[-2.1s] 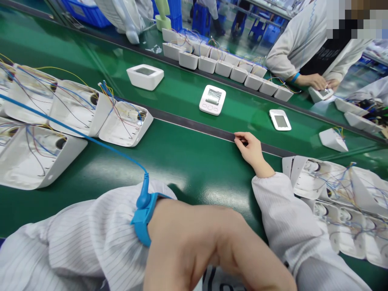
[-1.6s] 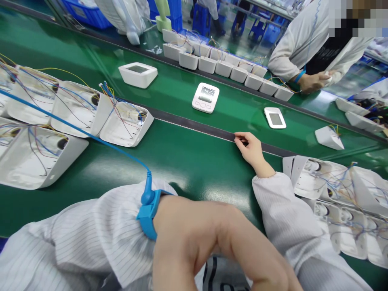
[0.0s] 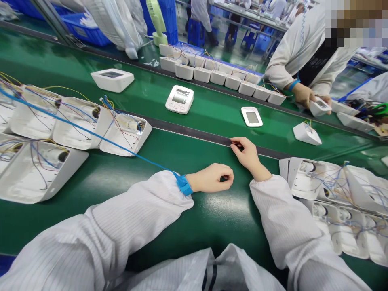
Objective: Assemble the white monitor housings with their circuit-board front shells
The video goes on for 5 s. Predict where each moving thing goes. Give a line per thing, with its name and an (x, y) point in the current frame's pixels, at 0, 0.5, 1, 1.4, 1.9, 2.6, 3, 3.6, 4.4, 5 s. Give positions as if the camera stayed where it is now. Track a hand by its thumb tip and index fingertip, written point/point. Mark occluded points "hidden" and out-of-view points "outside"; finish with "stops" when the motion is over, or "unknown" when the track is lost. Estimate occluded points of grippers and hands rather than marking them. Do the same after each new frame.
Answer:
white front shell with screen and circuit board: (252, 116) (252, 116) (252, 116) (231, 106) (233, 114) (205, 141) (215, 145) (212, 137) (230, 146) (226, 146)
white monitor housing with wires: (307, 133) (307, 133) (307, 133) (307, 133) (307, 133) (307, 133) (307, 133) (274, 112) (231, 170) (227, 171)
left hand: (230, 183)/(229, 186) (230, 183)/(229, 186) (232, 170)/(230, 173) (230, 172)/(228, 174) (230, 170)/(228, 171) (199, 128)/(216, 135) (214, 146)/(221, 142) (206, 136)/(212, 133) (208, 152)/(221, 143) (214, 157)/(221, 143)
right hand: (232, 145)/(230, 140) (232, 145)/(229, 140) (231, 139)/(229, 135) (222, 121)/(226, 113) (234, 123)/(236, 118) (212, 154)/(213, 146) (251, 128)/(253, 124) (259, 127)/(254, 128) (248, 153)/(241, 155) (224, 152)/(224, 156)

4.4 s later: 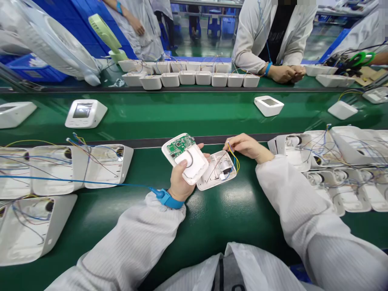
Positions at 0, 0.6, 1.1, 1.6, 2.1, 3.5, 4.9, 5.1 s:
white front shell with screen and circuit board: (185, 158) (184, 158) (187, 157) (191, 157) (191, 156) (191, 154) (194, 155) (195, 155)
left hand: (187, 160)/(201, 146) (194, 162)/(200, 145) (194, 162)/(199, 145) (199, 167)/(199, 149) (198, 166)/(201, 152) (199, 162)/(203, 148) stops
right hand: (231, 147)/(225, 151) (202, 156)/(205, 158) (201, 153)/(198, 154) (201, 154)/(203, 154) (200, 154)/(204, 154) (203, 150)/(201, 151) stops

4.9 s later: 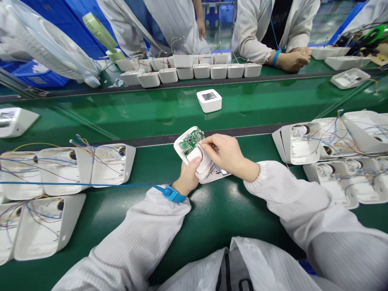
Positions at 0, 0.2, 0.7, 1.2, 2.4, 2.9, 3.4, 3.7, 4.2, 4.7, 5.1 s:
white front shell with screen and circuit board: (192, 150) (193, 150) (193, 150) (193, 151) (192, 149) (195, 144) (199, 139) (195, 146) (191, 147) stops
left hand: (200, 156)/(203, 145) (199, 157)/(202, 143) (200, 159)/(202, 144) (200, 159)/(204, 145) (196, 156)/(202, 144) (159, 139)/(185, 135) (206, 156)/(196, 130) (208, 167)/(194, 133) (200, 170)/(197, 138) (199, 171)/(194, 137) (200, 171)/(197, 139)
right hand: (203, 144)/(202, 147) (203, 144)/(203, 147) (204, 144)/(204, 147) (204, 145)/(203, 148) (203, 143)/(204, 138) (208, 145)/(205, 147) (208, 138)/(201, 133) (212, 153)/(214, 157) (203, 153)/(205, 152) (204, 150)/(202, 149) (204, 149)/(203, 151)

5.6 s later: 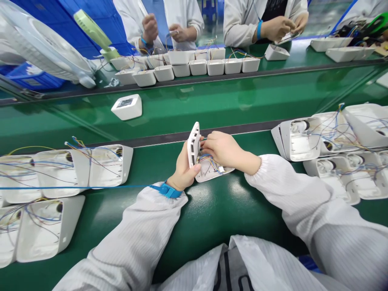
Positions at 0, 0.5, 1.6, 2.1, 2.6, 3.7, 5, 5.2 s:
white front shell with screen and circuit board: (190, 145) (193, 145) (194, 146) (198, 147) (211, 158) (208, 150) (212, 158) (211, 157)
white monitor housing with wires: (215, 167) (215, 167) (215, 167) (215, 167) (218, 168) (209, 156) (207, 149) (205, 148)
right hand: (202, 149)/(203, 150) (202, 150)/(203, 150) (207, 162)/(205, 154) (210, 158)/(207, 160) (213, 153)/(213, 156) (204, 133)/(206, 132) (206, 133)/(211, 137) (206, 132)/(209, 136)

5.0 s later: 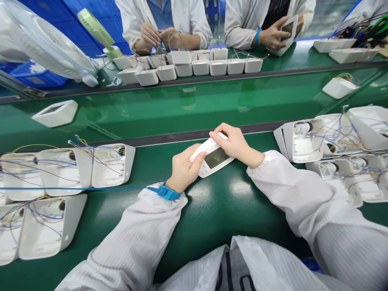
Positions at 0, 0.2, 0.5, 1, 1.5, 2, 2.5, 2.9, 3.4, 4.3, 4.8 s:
white front shell with screen and circuit board: (215, 158) (214, 158) (199, 138) (200, 151) (202, 152) (200, 150) (197, 148) (197, 149) (207, 135) (205, 94) (205, 94)
white monitor housing with wires: (211, 150) (210, 149) (201, 142) (203, 145) (204, 147) (201, 144) (196, 141) (196, 142) (207, 128) (205, 99) (205, 99)
left hand: (204, 152)/(206, 147) (203, 151)/(204, 146) (183, 141)/(188, 136) (207, 155)/(194, 132) (209, 157)/(199, 136) (205, 153)/(195, 134) (202, 149)/(186, 134) (203, 148)/(187, 135) (199, 144)/(177, 126) (210, 155)/(210, 150) (211, 156)/(211, 151)
right hand: (209, 133)/(214, 138) (209, 133)/(212, 137) (211, 130)/(207, 123) (201, 157)/(195, 133) (202, 158)/(196, 139) (201, 155)/(197, 133) (203, 147)/(201, 134) (204, 146)/(203, 134) (213, 129)/(219, 124) (209, 136)/(206, 135) (209, 138)/(206, 137)

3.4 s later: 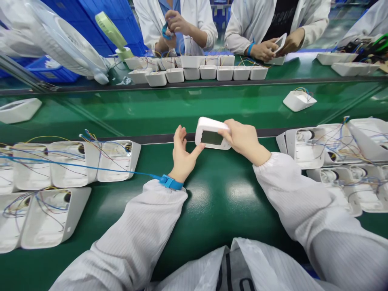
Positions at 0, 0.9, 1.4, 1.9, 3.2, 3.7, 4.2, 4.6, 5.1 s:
white front shell with screen and circuit board: (213, 137) (214, 98) stops
white monitor housing with wires: (213, 129) (214, 102) stops
left hand: (204, 145)/(184, 126) (214, 157)/(214, 151) stops
right hand: (217, 131)/(223, 127) (213, 137)/(210, 137) stops

